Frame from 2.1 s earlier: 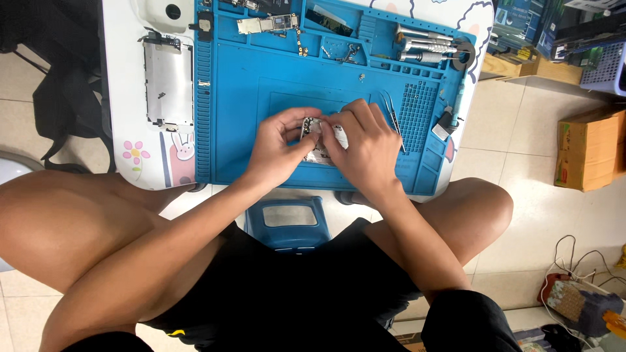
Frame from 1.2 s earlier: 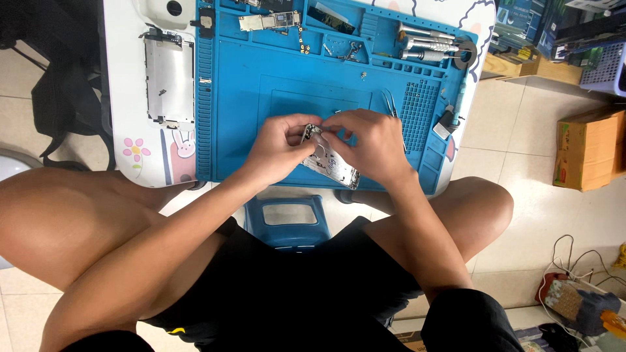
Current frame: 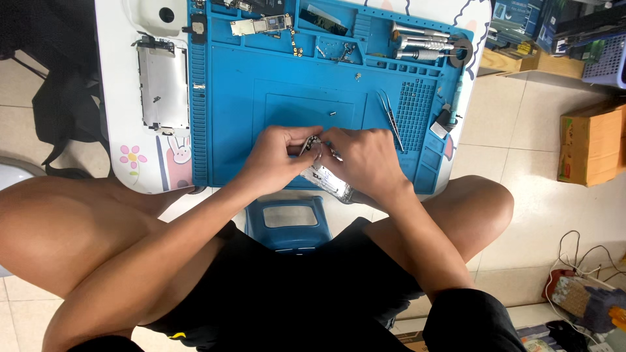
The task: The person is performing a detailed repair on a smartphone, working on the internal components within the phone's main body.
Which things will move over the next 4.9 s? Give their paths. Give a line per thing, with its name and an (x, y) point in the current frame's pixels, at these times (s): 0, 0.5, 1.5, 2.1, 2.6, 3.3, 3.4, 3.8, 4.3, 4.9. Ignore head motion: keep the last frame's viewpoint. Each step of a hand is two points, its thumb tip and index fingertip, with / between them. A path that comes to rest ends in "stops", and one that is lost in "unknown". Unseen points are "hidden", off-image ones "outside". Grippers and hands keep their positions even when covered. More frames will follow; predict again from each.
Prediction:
silver phone rear housing: (327, 171) (326, 170) (314, 161) (310, 153) (310, 151) (309, 154) (309, 155) stops
left hand: (315, 148)/(325, 127) (311, 152)/(323, 128) (310, 129)/(319, 115) (305, 125)/(315, 108) (307, 125)/(318, 106) (304, 129)/(314, 110) (305, 129)/(315, 110) (306, 132)/(314, 114) (302, 138)/(309, 121) (298, 136)/(306, 118)
right hand: (327, 139)/(329, 144) (324, 139)/(330, 147) (320, 136)/(317, 131) (321, 136)/(313, 125) (323, 136)/(317, 127) (319, 137)/(318, 131) (318, 137)/(318, 131) (317, 140)/(317, 131) (314, 139)/(311, 136) (379, 98)/(373, 101)

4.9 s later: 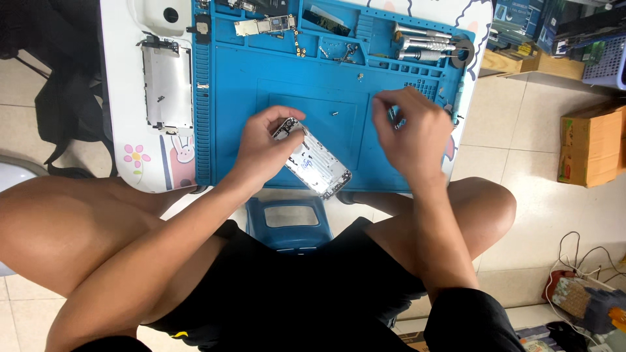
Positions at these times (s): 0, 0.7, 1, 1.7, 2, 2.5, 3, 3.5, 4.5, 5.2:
silver phone rear housing: (311, 159) (325, 141) (324, 142) (322, 143) (322, 144) (323, 145) (322, 149) (322, 145) (309, 152) (317, 155)
curved metal tweezers: (394, 118) (381, 121) (343, 133) (336, 138) (336, 138) (336, 139) (337, 137) (336, 138) (355, 127) (360, 131)
left hand: (300, 136)/(308, 119) (304, 127)/(309, 106) (311, 127)/(316, 109) (310, 129)/(313, 111) (310, 128)/(314, 111) (310, 129)/(315, 112) (310, 131)/(314, 114) (309, 128)/(313, 111) (308, 123)/(318, 114) (323, 128)/(330, 122)
right hand: (381, 98)/(375, 102) (371, 118)/(367, 107) (340, 132)/(337, 126) (333, 134)/(329, 131) (334, 133)/(332, 131) (332, 134)/(331, 133) (332, 135)/(330, 135) (333, 136)/(331, 134) (347, 133)/(340, 130) (347, 132)/(340, 130)

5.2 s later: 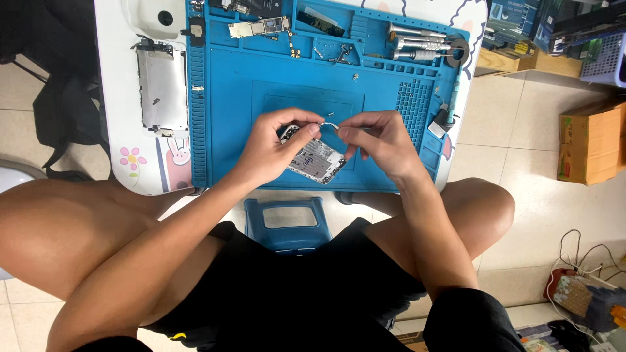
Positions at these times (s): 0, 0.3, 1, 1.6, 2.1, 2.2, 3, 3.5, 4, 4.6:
silver phone rear housing: (312, 155) (310, 151) (312, 158) (318, 143) (319, 144) (319, 144) (320, 142) (329, 142) (333, 147) (317, 142)
curved metal tweezers: (355, 131) (354, 131) (344, 132) (342, 141) (340, 139) (340, 139) (338, 141) (339, 146) (338, 149) (337, 141)
left hand: (317, 128)/(325, 123) (310, 120)/(318, 115) (310, 123)/(316, 116) (312, 130)/(317, 112) (310, 131)/(318, 117) (311, 129)/(320, 114) (311, 124)/(322, 108) (309, 128)/(323, 111) (315, 132)/(330, 119) (305, 129)/(317, 112)
right hand: (342, 132)/(335, 130) (338, 129)/(338, 123) (332, 127)/(330, 126) (332, 129)/(327, 134) (326, 134)/(328, 142) (327, 134)/(328, 142) (327, 132)/(326, 140) (331, 139)/(328, 141) (337, 145)/(332, 147) (328, 134)/(325, 143)

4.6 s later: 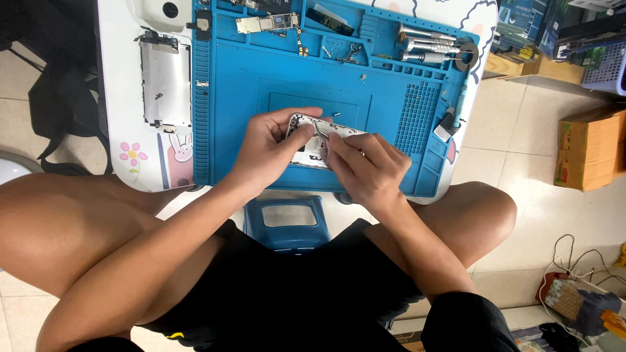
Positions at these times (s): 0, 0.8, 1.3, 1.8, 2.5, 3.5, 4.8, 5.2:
silver phone rear housing: (324, 144) (320, 111) (295, 80) (292, 99) (283, 101) (291, 103) (284, 95) (284, 95)
curved metal tweezers: (344, 144) (391, 135) (388, 117) (368, 124) (361, 118) (360, 145) (348, 124) (353, 129)
tiny metal phone part: (336, 114) (336, 114) (336, 114) (332, 115) (326, 117) (337, 133) (325, 117) (325, 117)
left hand: (312, 130)/(325, 113) (299, 107)/(313, 94) (269, 76)/(279, 71) (273, 84)/(290, 81) (265, 83)/(277, 72) (271, 83)/(278, 75) (264, 77)/(275, 72) (266, 75)/(274, 72)
right hand: (336, 136)/(332, 145) (371, 125)/(369, 124) (380, 114)/(377, 115) (350, 119)/(351, 116) (356, 116)/(356, 114) (367, 147)/(365, 147) (347, 121)/(345, 121) (346, 123)/(345, 124)

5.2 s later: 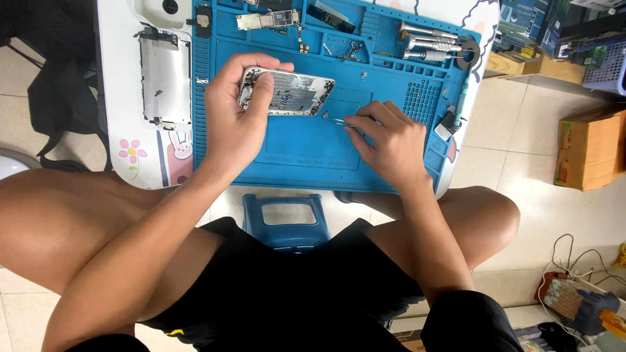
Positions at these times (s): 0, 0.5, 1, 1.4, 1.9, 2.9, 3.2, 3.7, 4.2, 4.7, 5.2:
silver phone rear housing: (286, 92) (297, 105) (326, 145) (327, 146) (326, 153) (326, 153) (325, 153) (325, 154) (326, 159) (327, 160) (331, 160)
curved metal tweezers: (354, 127) (383, 123) hidden hidden hidden (388, 127) stops
left hand: (268, 72)/(276, 68) (273, 81)/(278, 73) (314, 114)/(327, 114) (309, 136)/(325, 120) (318, 130)/(326, 119) (319, 131)/(329, 120) (318, 131)/(328, 120) (316, 132)/(324, 124) (312, 133)/(320, 127) (309, 138)/(318, 130) (319, 137)/(329, 131)
right hand: (348, 121)/(347, 122) (377, 120)/(381, 118) (333, 140)/(335, 132) (326, 130)/(327, 127) (329, 128)/(324, 130) (329, 132)/(326, 131) (328, 131)/(325, 132) (329, 132)/(325, 130) (331, 132)/(325, 132) (335, 142)/(326, 134) (335, 136)/(335, 137)

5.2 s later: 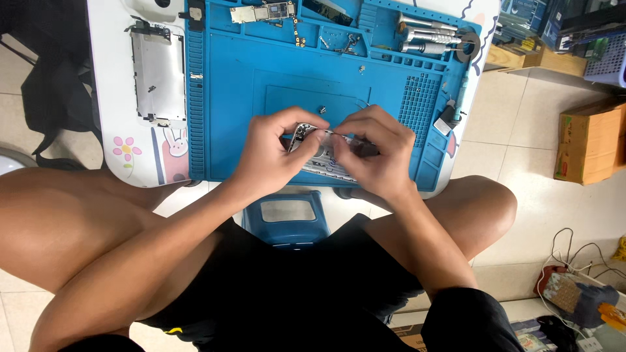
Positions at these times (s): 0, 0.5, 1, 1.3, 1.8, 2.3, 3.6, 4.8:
silver phone rear housing: (329, 155) (330, 157) (332, 155) (336, 151) (328, 168) (324, 178) (332, 168) (333, 170)
left hand: (317, 132)/(326, 127) (320, 134)/(335, 126) (323, 140)/(330, 131) (334, 147)/(341, 144) (318, 140)/(318, 140) (307, 157)/(304, 158) (316, 156)/(311, 151) (317, 155)/(313, 152)
right hand: (332, 131)/(332, 133) (334, 135)/(336, 136) (334, 140)/(338, 141) (345, 152)/(346, 154) (326, 146)/(326, 145) (316, 161)/(315, 158) (470, 93)/(470, 89) (478, 88)/(471, 80)

